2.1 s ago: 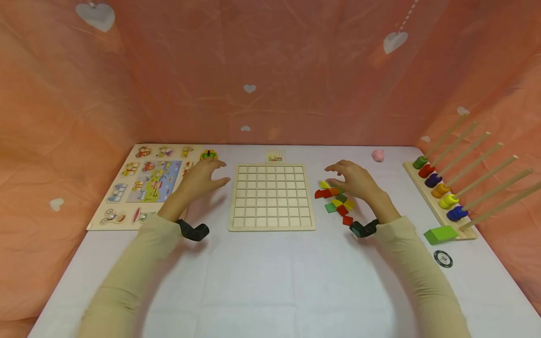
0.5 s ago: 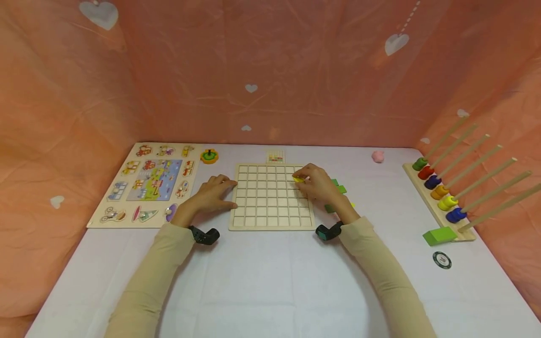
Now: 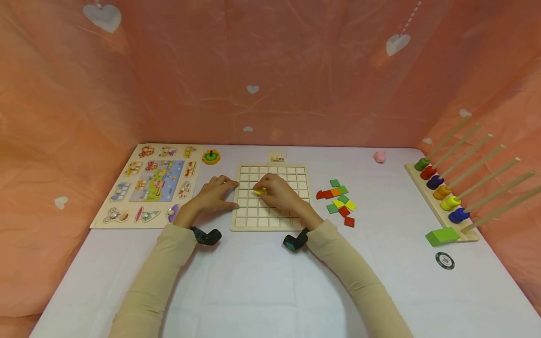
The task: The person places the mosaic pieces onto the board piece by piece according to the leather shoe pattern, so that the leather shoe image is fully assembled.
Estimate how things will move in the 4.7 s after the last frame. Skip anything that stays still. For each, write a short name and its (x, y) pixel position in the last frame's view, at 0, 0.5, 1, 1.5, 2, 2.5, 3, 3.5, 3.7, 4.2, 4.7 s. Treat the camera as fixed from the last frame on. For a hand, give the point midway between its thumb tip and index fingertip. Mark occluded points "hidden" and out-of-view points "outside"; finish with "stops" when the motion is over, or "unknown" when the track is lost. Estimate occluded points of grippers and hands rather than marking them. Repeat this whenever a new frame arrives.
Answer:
yellow mosaic piece: (338, 204) (338, 204) (338, 204) (338, 204) (338, 204) (338, 203) (338, 202) (337, 200) (327, 193) (280, 189) (273, 194)
right hand: (253, 193) (249, 193) (247, 194) (248, 194) (273, 185) (318, 196) (335, 203) (333, 200) (322, 191) (278, 186) (268, 190)

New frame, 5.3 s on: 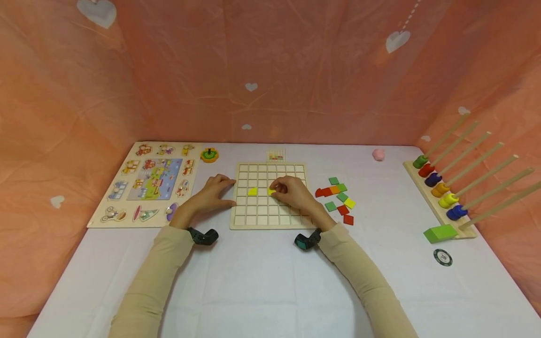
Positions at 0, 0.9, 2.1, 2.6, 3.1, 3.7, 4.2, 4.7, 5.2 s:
orange square mosaic piece: (335, 190) (335, 189) (303, 184) (260, 194) (252, 199) stops
right hand: (269, 192) (330, 189) (299, 186) (256, 195) (247, 203) (246, 203) (259, 194) (302, 187) (335, 194)

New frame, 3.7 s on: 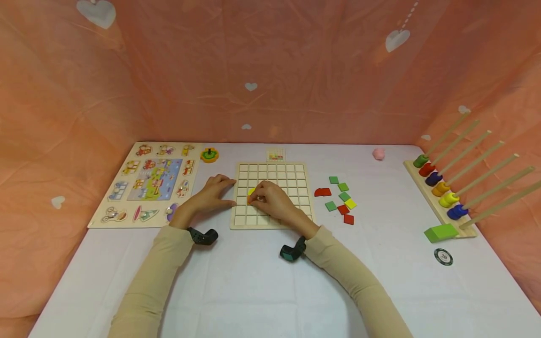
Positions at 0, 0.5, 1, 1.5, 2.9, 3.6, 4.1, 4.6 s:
yellow square mosaic piece: (351, 203) (351, 203) (351, 203) (351, 203) (352, 200) (284, 195) (261, 200) (261, 199)
right hand: (246, 203) (259, 194) (302, 187) (335, 193) (348, 201) (280, 196) (260, 202) (260, 202)

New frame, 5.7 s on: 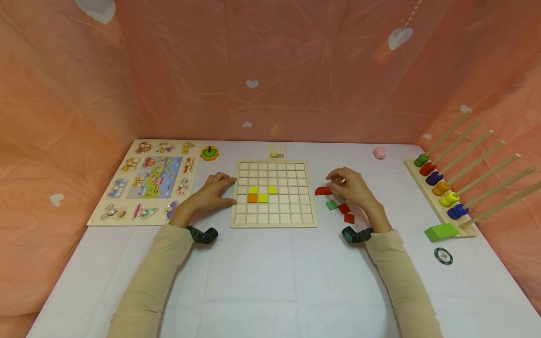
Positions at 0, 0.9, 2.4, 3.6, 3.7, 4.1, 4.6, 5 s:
green square mosaic piece: hidden (345, 194) (274, 200) (251, 208) stops
right hand: (324, 182) (341, 195) (270, 202) (248, 212) (249, 208) (282, 190) (318, 187) (325, 192)

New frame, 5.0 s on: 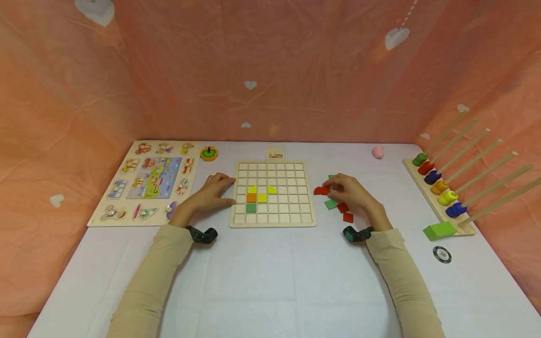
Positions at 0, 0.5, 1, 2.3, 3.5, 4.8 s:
red square mosaic piece: (325, 190) (323, 183) (285, 188) (262, 208) stops
red square mosaic piece: (342, 207) (342, 207) (342, 207) (342, 207) (342, 207) (299, 197)
right hand: (324, 192) (319, 184) (283, 191) (267, 206) (343, 207) (297, 200)

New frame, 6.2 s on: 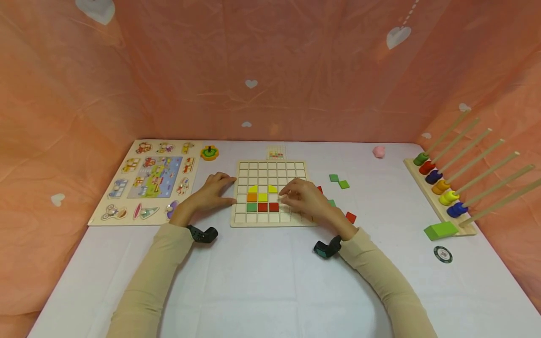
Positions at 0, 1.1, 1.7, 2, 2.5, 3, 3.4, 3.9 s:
light green square mosaic piece: (343, 184) (344, 183) (340, 181) (318, 188) (288, 205) (284, 208) stops
right hand: (279, 200) (338, 181) (334, 183) (314, 188) (284, 206) (282, 211) (282, 211) (290, 199)

